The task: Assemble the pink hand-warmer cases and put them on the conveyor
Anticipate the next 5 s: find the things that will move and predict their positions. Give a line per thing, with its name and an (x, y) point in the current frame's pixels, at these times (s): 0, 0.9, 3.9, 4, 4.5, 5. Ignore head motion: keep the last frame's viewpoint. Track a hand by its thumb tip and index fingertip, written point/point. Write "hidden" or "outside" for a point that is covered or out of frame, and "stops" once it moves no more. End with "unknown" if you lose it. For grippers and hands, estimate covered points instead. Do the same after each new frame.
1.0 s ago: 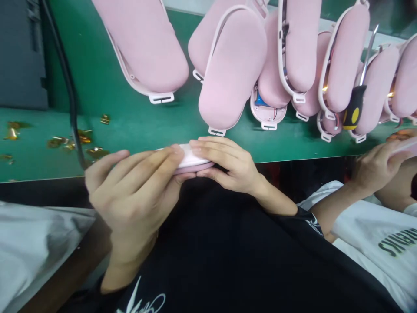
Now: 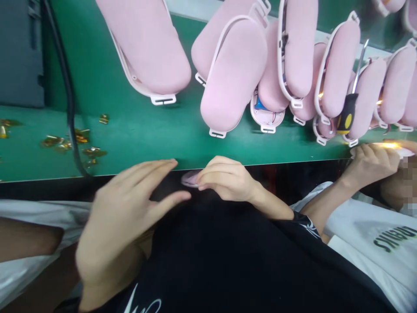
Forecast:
pink hand-warmer case: (193, 179) hidden (264, 202) (240, 198) (195, 178) (191, 181)
left hand: (188, 192)/(185, 166) (194, 173)/(196, 168) (247, 213)/(257, 157) (229, 212)/(224, 155) (199, 184)/(182, 155) (178, 194)/(167, 164)
right hand: (198, 182)/(195, 185) (249, 187)/(242, 177) (267, 218)/(266, 197) (248, 218)/(248, 192) (224, 194)/(224, 175) (225, 185)/(229, 156)

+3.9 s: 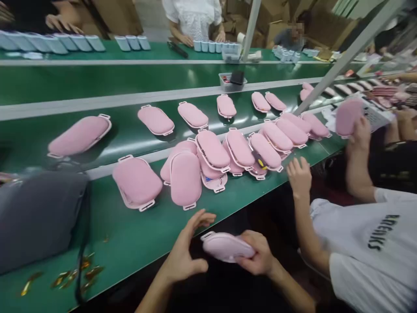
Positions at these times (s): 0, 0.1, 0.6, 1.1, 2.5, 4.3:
pink hand-warmer case: (228, 247) (207, 253) (169, 254) (165, 257) (185, 237) (133, 281)
left hand: (210, 262)/(208, 214) (197, 269)/(189, 224) (175, 259)/(161, 241) (156, 274)/(148, 253) (171, 259)/(179, 247) (164, 279)/(153, 232)
right hand: (233, 261)/(229, 242) (217, 269)/(214, 245) (192, 256)/(182, 239) (191, 247)/(188, 223) (194, 240)/(182, 236) outside/(159, 238)

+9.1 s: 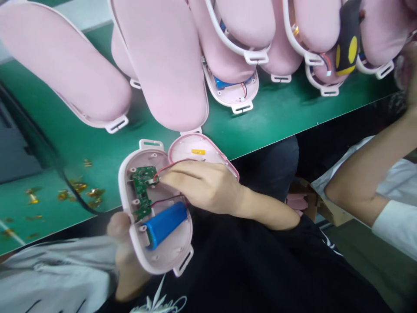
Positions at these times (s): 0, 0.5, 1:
pink hand-warmer case: (158, 209) (157, 217) (138, 216)
right hand: (165, 184)/(154, 178) (167, 185)/(164, 186) (162, 176)/(170, 179)

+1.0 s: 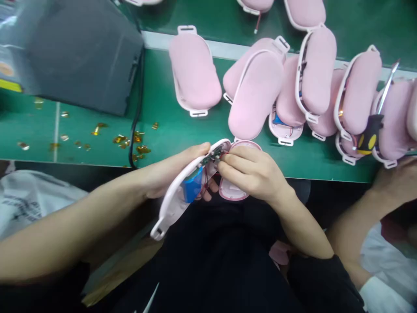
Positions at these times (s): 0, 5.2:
pink hand-warmer case: (192, 183) (249, 179)
right hand: (221, 163)/(219, 167) (274, 202)/(275, 183)

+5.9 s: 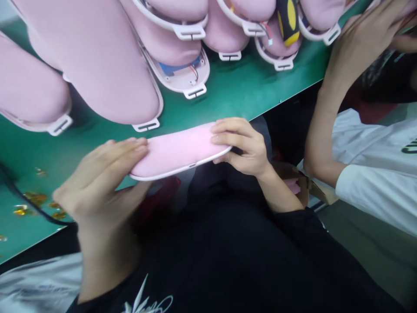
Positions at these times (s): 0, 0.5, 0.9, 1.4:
pink hand-warmer case: (180, 151) (193, 152) hidden outside
left hand: (163, 166)/(155, 149) (169, 178)/(157, 159) (85, 152)/(67, 134) (116, 150)/(117, 132)
right hand: (212, 163)/(207, 145) (221, 154)/(215, 135) unknown

